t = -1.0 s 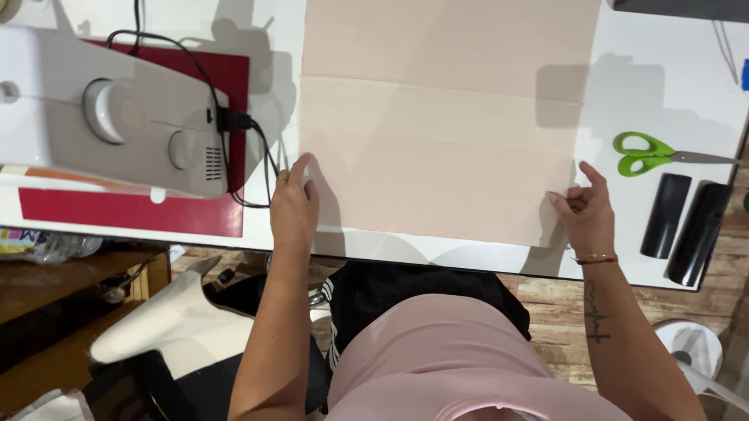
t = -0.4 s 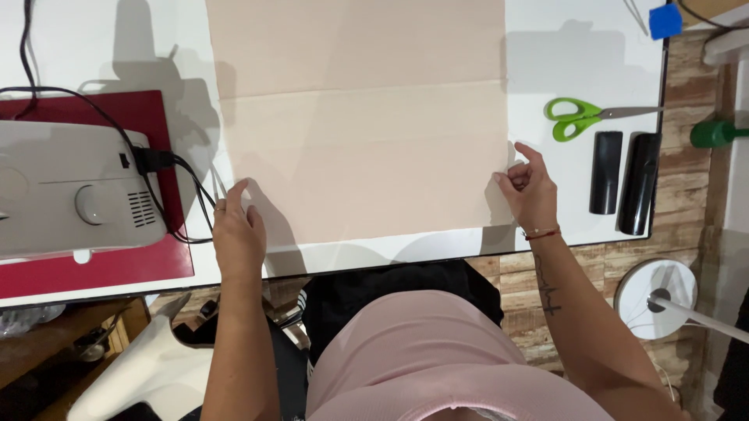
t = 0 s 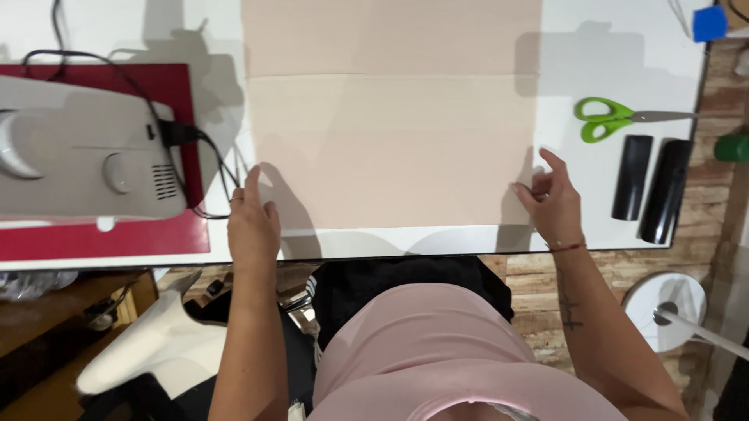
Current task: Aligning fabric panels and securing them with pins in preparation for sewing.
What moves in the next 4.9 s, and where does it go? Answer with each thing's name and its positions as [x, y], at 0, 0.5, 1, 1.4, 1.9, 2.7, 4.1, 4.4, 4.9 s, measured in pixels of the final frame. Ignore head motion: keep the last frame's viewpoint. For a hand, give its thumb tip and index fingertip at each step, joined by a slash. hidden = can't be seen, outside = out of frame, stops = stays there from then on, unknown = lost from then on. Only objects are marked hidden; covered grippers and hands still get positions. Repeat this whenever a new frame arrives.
left hand: [268, 208]/[255, 171] [276, 205]/[268, 179] [370, 132]/[371, 92] [316, 117]/[301, 78] [359, 172]/[349, 129] [349, 210]/[326, 175] outside outside outside
right hand: [517, 188]/[543, 155] [517, 189]/[545, 158] [422, 132]/[427, 89] [471, 130]/[501, 82] [506, 182]/[528, 142] [466, 220]/[487, 173] outside outside outside

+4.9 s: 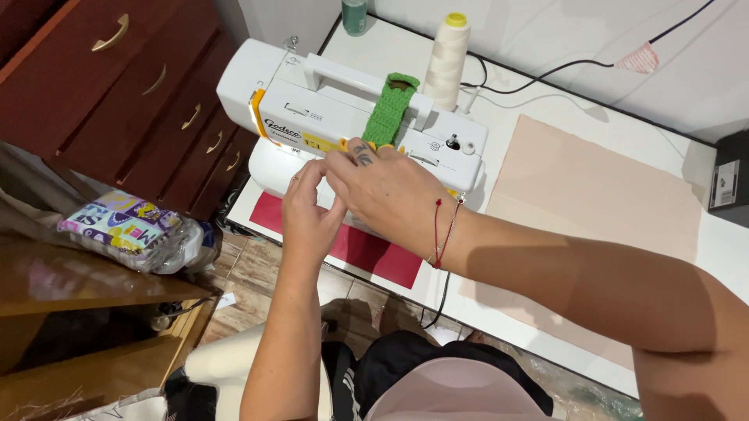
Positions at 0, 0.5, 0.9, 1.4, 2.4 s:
sewing pin: hidden hidden [636, 237] [620, 237] [614, 236]
left hand: [342, 187]/[339, 175] [355, 209]/[347, 218] [597, 293]/[612, 297] [610, 274]/[612, 266] [587, 256]/[593, 233]
right hand: [359, 181]/[352, 174] [460, 190]/[447, 183] [642, 229]/[643, 225] [625, 239]/[627, 238] [620, 238]/[621, 238]

